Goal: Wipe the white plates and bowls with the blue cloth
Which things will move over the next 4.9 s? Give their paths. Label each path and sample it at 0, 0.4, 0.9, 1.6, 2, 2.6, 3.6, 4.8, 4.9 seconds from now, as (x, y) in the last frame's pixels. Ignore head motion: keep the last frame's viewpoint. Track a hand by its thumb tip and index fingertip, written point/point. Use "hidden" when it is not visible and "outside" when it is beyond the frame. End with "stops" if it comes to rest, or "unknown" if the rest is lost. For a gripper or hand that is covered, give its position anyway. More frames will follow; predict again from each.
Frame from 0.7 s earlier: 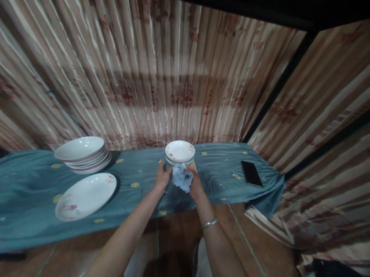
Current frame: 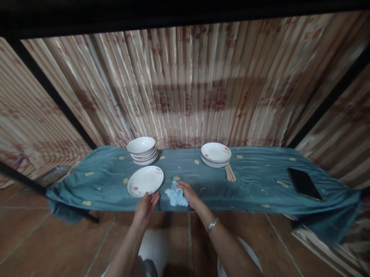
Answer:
white floral plate: (146, 181) (154, 180) (183, 178) stops
blue cloth: (176, 195) (185, 185) (197, 174) (192, 179) (186, 168) (168, 183) (193, 182) (189, 180) (190, 183)
left hand: (150, 193)/(151, 189) (157, 195)/(157, 188) (177, 190)/(177, 188) (177, 188)/(170, 179) (177, 189)/(171, 180) (178, 189)/(176, 185) (178, 190)/(171, 181) stops
right hand: (176, 186)/(173, 186) (185, 177)/(184, 179) (200, 175)/(198, 172) (193, 178)/(190, 178) (184, 172)/(182, 165) (173, 184)/(164, 179) (196, 184)/(194, 181) (192, 184)/(188, 181) (195, 187)/(190, 182)

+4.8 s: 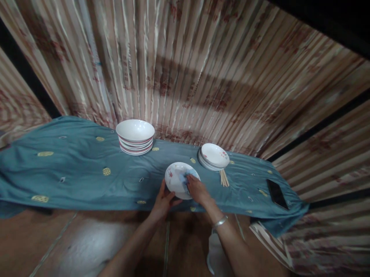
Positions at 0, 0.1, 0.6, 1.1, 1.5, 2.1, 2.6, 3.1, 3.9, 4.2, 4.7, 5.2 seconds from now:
blue cloth: (185, 179) (186, 182) (177, 193) (167, 171) (168, 188) (190, 198) (193, 177) (180, 168) (169, 183) (176, 192) (164, 181) (180, 163)
left hand: (176, 191)/(165, 178) (176, 191)/(166, 177) (170, 182)/(171, 177) (168, 182)/(172, 178) (166, 181)/(173, 180) (175, 187)/(168, 176) (174, 186)/(168, 176) (174, 187)/(166, 177) (175, 187)/(167, 177) (174, 185)/(169, 176) (175, 186)/(172, 179) (174, 187)/(166, 177)
right hand: (188, 185)/(182, 180) (191, 188)/(186, 181) (182, 194)/(174, 191) (167, 176)/(167, 177) (171, 190)/(168, 191) (199, 202)/(190, 191) (200, 182)/(195, 174) (184, 174)/(179, 164) (173, 189)/(165, 184) (181, 197)/(173, 195) (172, 184)/(162, 177) (183, 165)/(179, 163)

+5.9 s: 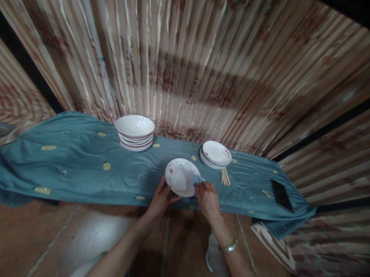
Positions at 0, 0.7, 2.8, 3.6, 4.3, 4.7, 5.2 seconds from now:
white floral plate: (183, 177) (183, 176) (185, 172) (185, 168) (176, 170) stops
blue cloth: (197, 181) (168, 186) (210, 181) (173, 162) (187, 164) (179, 172) (173, 166)
left hand: (173, 184)/(166, 173) (166, 179)/(169, 175) (188, 190)/(190, 191) (172, 170)/(173, 169) (162, 166)/(167, 163) (160, 167)/(165, 163) (165, 167)/(167, 165)
right hand: (197, 187)/(196, 187) (172, 187)/(167, 182) (211, 180)/(210, 178) (171, 168)/(169, 156) (189, 170)/(194, 161) (179, 181)/(185, 169) (172, 176)/(179, 162)

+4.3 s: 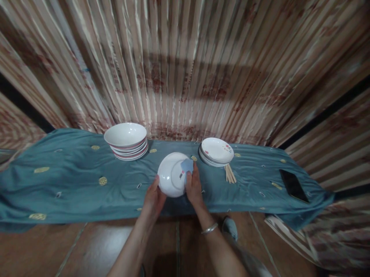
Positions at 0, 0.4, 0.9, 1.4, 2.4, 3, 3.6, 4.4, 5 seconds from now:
blue cloth: (187, 166) (179, 176) (170, 173) (179, 171) (168, 180) (171, 159) (193, 159) (189, 172) (171, 189)
left hand: (160, 174)/(164, 169) (158, 175)/(163, 169) (163, 174)/(165, 172) (161, 173)/(167, 171) (168, 178)/(168, 178) (168, 176)/(171, 173) (163, 174)/(168, 169) (159, 176)/(162, 171) (158, 178)/(163, 171)
right hand: (189, 173)/(193, 162) (179, 186)/(184, 173) (170, 183)/(176, 166) (178, 182)/(186, 167) (170, 193)/(163, 178) (177, 163)/(175, 154) (194, 162)/(192, 158) (190, 181)/(192, 172) (178, 199)/(177, 185)

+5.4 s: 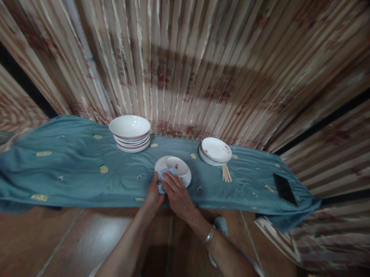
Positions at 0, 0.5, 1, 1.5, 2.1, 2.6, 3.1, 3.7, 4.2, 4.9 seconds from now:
blue cloth: (165, 178) (158, 173) (153, 165) (167, 151) (185, 158) (188, 168) (166, 171) (168, 154) (180, 157) (189, 171)
left hand: (158, 173)/(164, 168) (153, 168)/(166, 164) (173, 173)/(170, 170) (173, 175)/(171, 172) (172, 175)/(171, 172) (171, 176)/(172, 172) (173, 178)/(172, 175) stops
right hand: (168, 190)/(159, 180) (161, 173)/(153, 168) (162, 162)/(156, 165) (172, 153)/(171, 158) (187, 163)/(183, 164) (189, 176)/(188, 169) (172, 176)/(170, 165) (173, 156)/(169, 155) (183, 161)/(181, 159) (189, 180)/(188, 172)

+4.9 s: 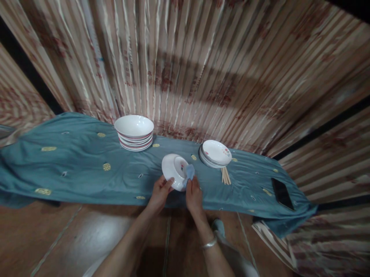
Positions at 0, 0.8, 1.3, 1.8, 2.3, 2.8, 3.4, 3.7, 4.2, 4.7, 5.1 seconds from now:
white floral plate: (176, 172) (181, 172) (181, 172) (181, 171) (175, 170) (176, 170) (179, 166) (189, 167) (182, 175) stops
blue cloth: (190, 172) (164, 164) (174, 164) (183, 164) (189, 164) (177, 179) (181, 170) (207, 161) (201, 172) (191, 167) (178, 162)
left hand: (176, 177)/(176, 173) (180, 183)/(179, 182) (181, 183)/(180, 180) (180, 181)/(179, 179) (172, 173)/(171, 171) (174, 174)/(173, 172) (177, 174)/(182, 177) (171, 173)/(169, 169) (171, 180)/(166, 174) stops
right hand: (189, 180)/(189, 173) (170, 165)/(164, 160) unknown

